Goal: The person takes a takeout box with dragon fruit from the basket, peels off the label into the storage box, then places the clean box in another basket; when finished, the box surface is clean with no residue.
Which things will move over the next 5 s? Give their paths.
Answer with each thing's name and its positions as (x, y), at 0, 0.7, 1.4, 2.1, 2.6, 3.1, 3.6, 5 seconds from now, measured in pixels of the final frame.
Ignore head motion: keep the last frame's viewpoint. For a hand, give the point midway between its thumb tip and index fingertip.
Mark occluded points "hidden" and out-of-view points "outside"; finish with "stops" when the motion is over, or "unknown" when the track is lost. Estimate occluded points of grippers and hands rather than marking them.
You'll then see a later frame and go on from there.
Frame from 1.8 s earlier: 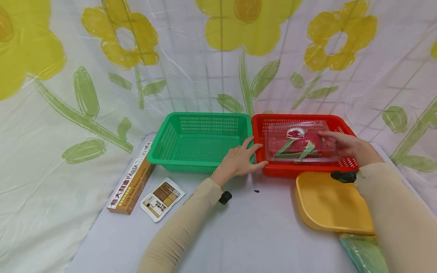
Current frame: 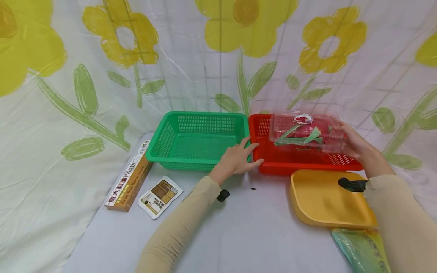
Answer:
clear takeout box with dragon fruit: (307, 132) (310, 128) (311, 126) (308, 150) (298, 183) (283, 210) (264, 228) (256, 228)
round red and white fruit label: (303, 119) (308, 114) (307, 110) (303, 134) (293, 167) (275, 192) (257, 212) (250, 214)
right hand: (326, 121) (338, 118) (339, 115) (339, 138) (334, 168) (317, 188) (299, 206) (286, 213)

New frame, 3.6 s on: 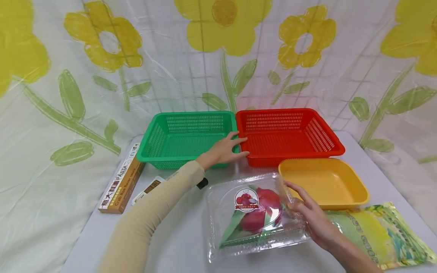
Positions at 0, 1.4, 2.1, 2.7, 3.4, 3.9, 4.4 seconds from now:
left hand: (245, 145) (245, 145) (240, 143) (231, 158) (221, 190) (221, 200) (222, 205)
right hand: (285, 192) (274, 200) (273, 196) (272, 193) (274, 192) (274, 189) (268, 183)

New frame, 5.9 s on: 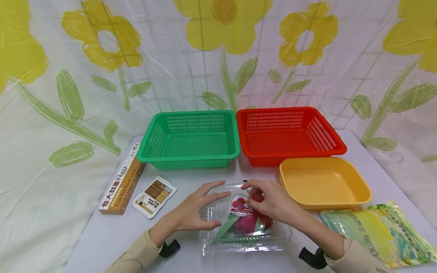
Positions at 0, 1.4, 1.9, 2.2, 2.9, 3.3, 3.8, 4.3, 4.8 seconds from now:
round red and white fruit label: (241, 205) (271, 173) (291, 166) (297, 171) (304, 179) stops
right hand: (242, 197) (274, 167) (294, 160) (300, 165) (303, 173) (306, 170) (302, 171) (293, 179) (281, 194)

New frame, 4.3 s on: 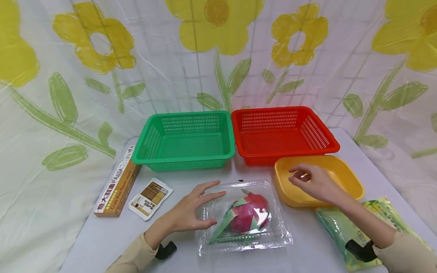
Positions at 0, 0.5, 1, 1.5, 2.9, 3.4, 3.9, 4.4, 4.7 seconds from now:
clear takeout box with dragon fruit: (244, 215) (244, 215) (244, 215) (244, 215) (243, 214) (242, 215) (237, 212) (229, 200) (224, 189)
left hand: (218, 208) (218, 208) (218, 207) (217, 207) (206, 207) (204, 209) (200, 205) (190, 193) (184, 183)
right hand: (287, 177) (275, 193) (270, 205) (271, 206) (270, 206) (269, 205) (266, 202) (259, 191) (254, 181)

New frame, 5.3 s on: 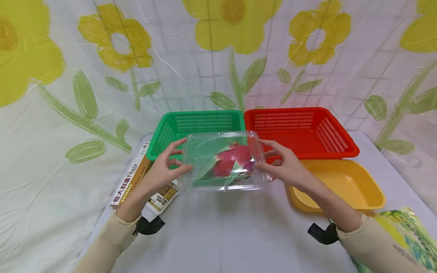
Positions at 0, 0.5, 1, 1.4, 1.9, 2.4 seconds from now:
clear takeout box with dragon fruit: (223, 161) (216, 140) (207, 129) (203, 126) (200, 129) (198, 134)
left hand: (186, 152) (182, 130) (178, 116) (174, 115) (173, 119) (174, 120)
right hand: (255, 154) (246, 131) (233, 117) (226, 116) (222, 123) (219, 120)

